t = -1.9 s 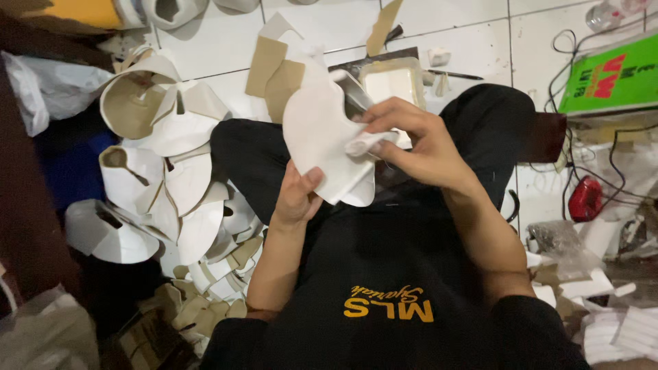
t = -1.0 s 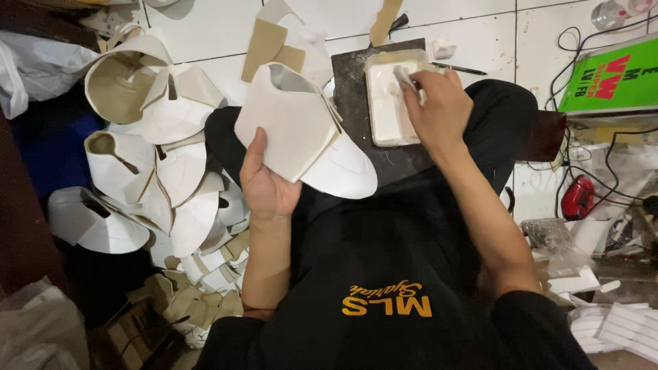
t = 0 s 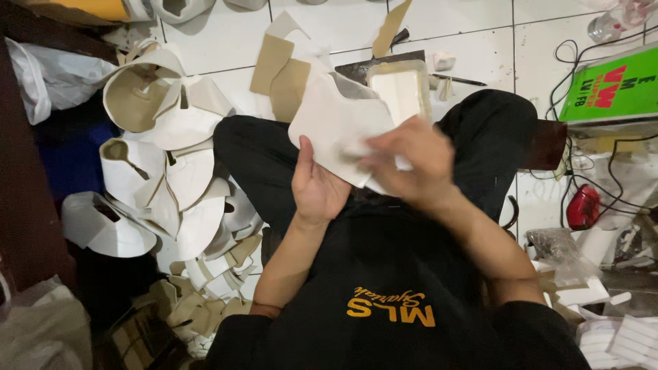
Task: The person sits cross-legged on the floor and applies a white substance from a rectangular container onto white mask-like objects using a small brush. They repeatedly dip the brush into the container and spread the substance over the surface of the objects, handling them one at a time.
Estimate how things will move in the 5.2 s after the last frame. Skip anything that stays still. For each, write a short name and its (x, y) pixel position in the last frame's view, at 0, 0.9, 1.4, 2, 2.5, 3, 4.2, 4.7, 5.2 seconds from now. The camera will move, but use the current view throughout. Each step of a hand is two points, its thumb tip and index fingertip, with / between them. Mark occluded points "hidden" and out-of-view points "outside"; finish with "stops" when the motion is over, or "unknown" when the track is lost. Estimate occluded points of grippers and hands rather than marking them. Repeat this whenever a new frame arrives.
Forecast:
white shoe upper: (337, 128) (349, 140) (345, 127) (343, 136) (351, 135) (343, 124) (329, 125) (345, 146) (353, 138)
small folded white glue applicator: (360, 151) (379, 123) (373, 140) (390, 114) (394, 123) (388, 119) (347, 156) (411, 104) (395, 106)
left hand: (302, 142)/(331, 115) (298, 141)/(334, 117) (292, 148)/(344, 115) (313, 154)/(337, 121) (284, 145)/(327, 111) (318, 140)/(333, 107) (271, 149)/(337, 107) (287, 140)/(334, 113) (274, 128)/(334, 98)
right hand: (359, 162)/(368, 151) (382, 136)/(390, 141) (382, 145)/(389, 142) (404, 122)/(406, 120) (399, 130)/(406, 126) (393, 123)/(397, 114) (359, 163)/(352, 153) (406, 113)/(417, 105) (393, 118)/(404, 108)

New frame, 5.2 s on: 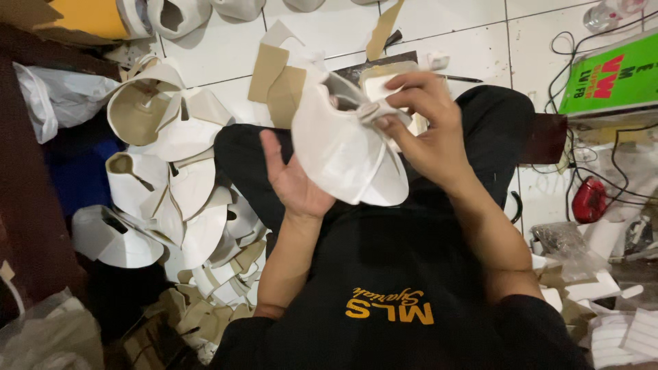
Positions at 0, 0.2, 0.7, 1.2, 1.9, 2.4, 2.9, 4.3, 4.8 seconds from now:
white shoe upper: (342, 144) (324, 134) (314, 141) (317, 141) (322, 135) (331, 149) (300, 131) hidden hidden
small folded white glue applicator: (378, 111) (377, 114) (373, 123) (354, 167) (329, 194) (382, 100) (332, 123) (387, 50) (419, 126)
left hand: (264, 140)/(320, 106) (267, 146)/(300, 109) (302, 167)/(308, 131) (290, 168)/(300, 137) (266, 184)/(310, 134) (274, 181)/(312, 141) (275, 156)/(308, 119) (134, 195)/(120, 193) (193, 120)/(159, 115)
right hand: (377, 122)/(387, 112) (347, 186)/(355, 179) (377, 131)/(383, 128) (355, 180)/(359, 165) (333, 199)/(335, 197) (377, 113)/(391, 101) (333, 133)/(335, 121) (390, 58)/(396, 61) (426, 127)/(428, 127)

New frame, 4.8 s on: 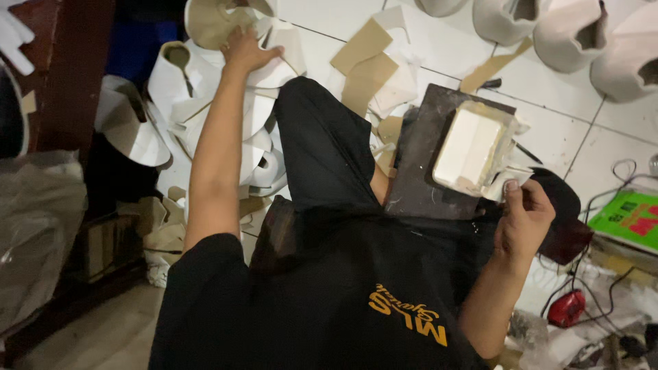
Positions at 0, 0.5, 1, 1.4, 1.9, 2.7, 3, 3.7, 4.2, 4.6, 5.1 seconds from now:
white shoe upper: (269, 57) (263, 42) (398, 117) (440, 164) (405, 195) (395, 188) (381, 181) (376, 163) (388, 164) (397, 160) (379, 141)
small folded white glue applicator: (506, 183) (512, 199) (468, 186) (505, 169) (480, 195) (478, 156) (523, 163) (445, 228) (448, 222) (463, 230) (489, 242)
left hand: (289, 53)/(255, 28) (269, 48)/(263, 28) (414, 144)/(383, 104) (373, 126)/(392, 109) (403, 183)/(402, 191) (391, 191)/(408, 191) (385, 200)/(403, 170) (391, 175)/(396, 149) (370, 158)/(391, 158) (387, 175)/(405, 144) (362, 147)/(386, 133)
right hand: (512, 186)/(513, 188) (518, 205)/(519, 204) (473, 194)/(462, 184) (502, 173)/(492, 162) (481, 205)/(471, 196) (476, 163)/(467, 159) (533, 174)/(497, 125) (436, 239)/(442, 228) (439, 234)/(448, 225) (457, 239)/(456, 225) (488, 257)/(479, 237)

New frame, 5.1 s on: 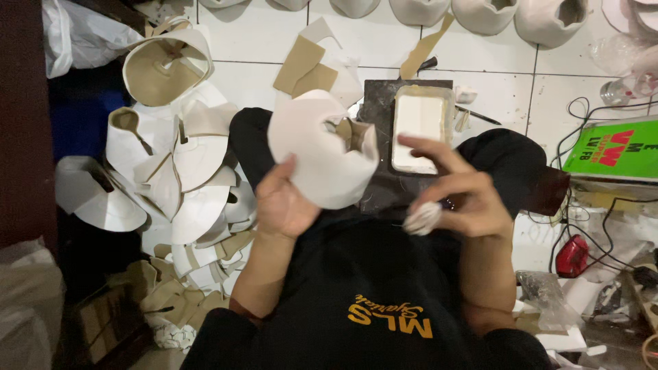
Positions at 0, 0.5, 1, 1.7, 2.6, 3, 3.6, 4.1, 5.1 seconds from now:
white shoe upper: (322, 149) (293, 142) (315, 147) (313, 130) (348, 133) (354, 132) (354, 133) (355, 139) (354, 141)
small folded white glue applicator: (423, 217) (448, 126) (419, 118) (437, 157) (366, 182) (438, 119) (411, 119) (378, 180) (415, 145)
left hand: (293, 161)/(314, 141) (282, 147)/(285, 124) (282, 147)/(300, 130) (285, 140)/(301, 122) (334, 160)/(375, 144) (338, 165)/(373, 150) (330, 164)/(379, 144) (317, 155)/(365, 136) (322, 151)/(358, 129)
right hand: (424, 231)/(414, 215) (441, 136)/(455, 129) (418, 131)/(426, 129) (436, 165)/(446, 159) (374, 188)/(378, 185) (432, 124)/(445, 124) (418, 130)/(422, 124) (429, 143)/(434, 135) (422, 154)/(427, 152)

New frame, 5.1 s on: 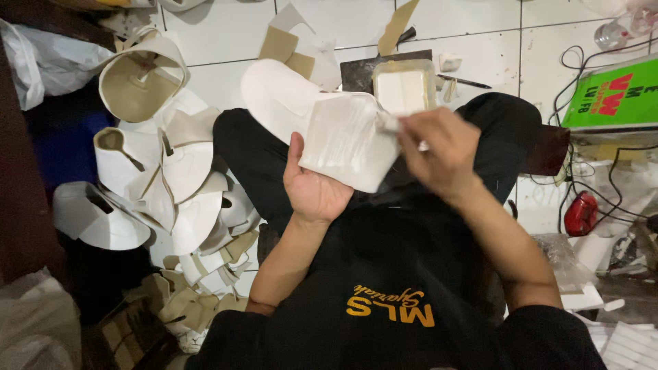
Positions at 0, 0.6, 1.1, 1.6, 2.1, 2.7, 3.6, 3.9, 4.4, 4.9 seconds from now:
white shoe upper: (327, 128) (321, 119) (334, 125) (355, 126) (333, 127) (344, 118) (351, 123) (351, 129) (354, 131) (361, 123)
small folded white glue applicator: (389, 123) (355, 158) (432, 156) (388, 163) (387, 137) (359, 151) (394, 141) (408, 116) (404, 99) (397, 158)
left hand: (296, 143)/(330, 114) (297, 141)/(337, 111) (287, 135)/(328, 116) (342, 149)/(354, 116) (316, 152)/(342, 122) (303, 147)/(352, 109) (302, 138)/(359, 108) (305, 153)/(368, 120) (322, 162)/(375, 132) (322, 135)/(362, 107)
right hand: (397, 132)/(402, 128) (364, 170)/(371, 168) (434, 150)/(427, 150) (387, 170)/(389, 158) (398, 147)/(395, 138) (377, 158)/(372, 151) (403, 155)/(401, 149) (418, 124)/(417, 120) (408, 110)/(414, 105) (411, 161)/(408, 149)

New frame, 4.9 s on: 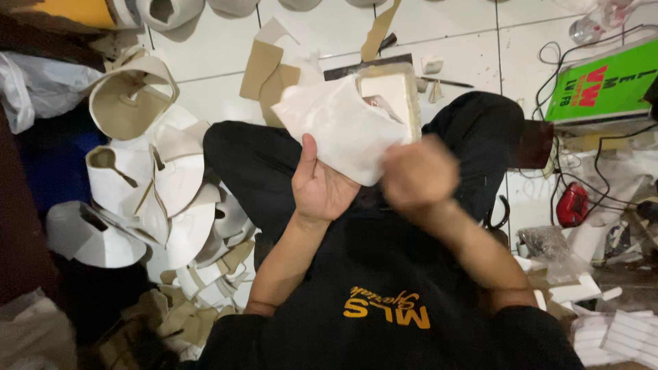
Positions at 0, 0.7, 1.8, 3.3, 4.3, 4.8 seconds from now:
white shoe upper: (342, 128) (335, 133) (334, 141) (260, 122) (280, 144) (284, 132)
small folded white glue applicator: (378, 159) (379, 137) (404, 168) (419, 110) (391, 91) (407, 135)
left hand: (305, 142)/(342, 113) (304, 147)/(336, 120) (285, 143)/(313, 112) (244, 157)/(235, 119) (261, 154)/(253, 122) (254, 137)/(264, 107)
right hand: (392, 162)/(388, 150) (386, 151)/(388, 147) (403, 180)/(398, 168) (416, 143)/(438, 99) (393, 99)/(404, 103) (410, 148)/(418, 143)

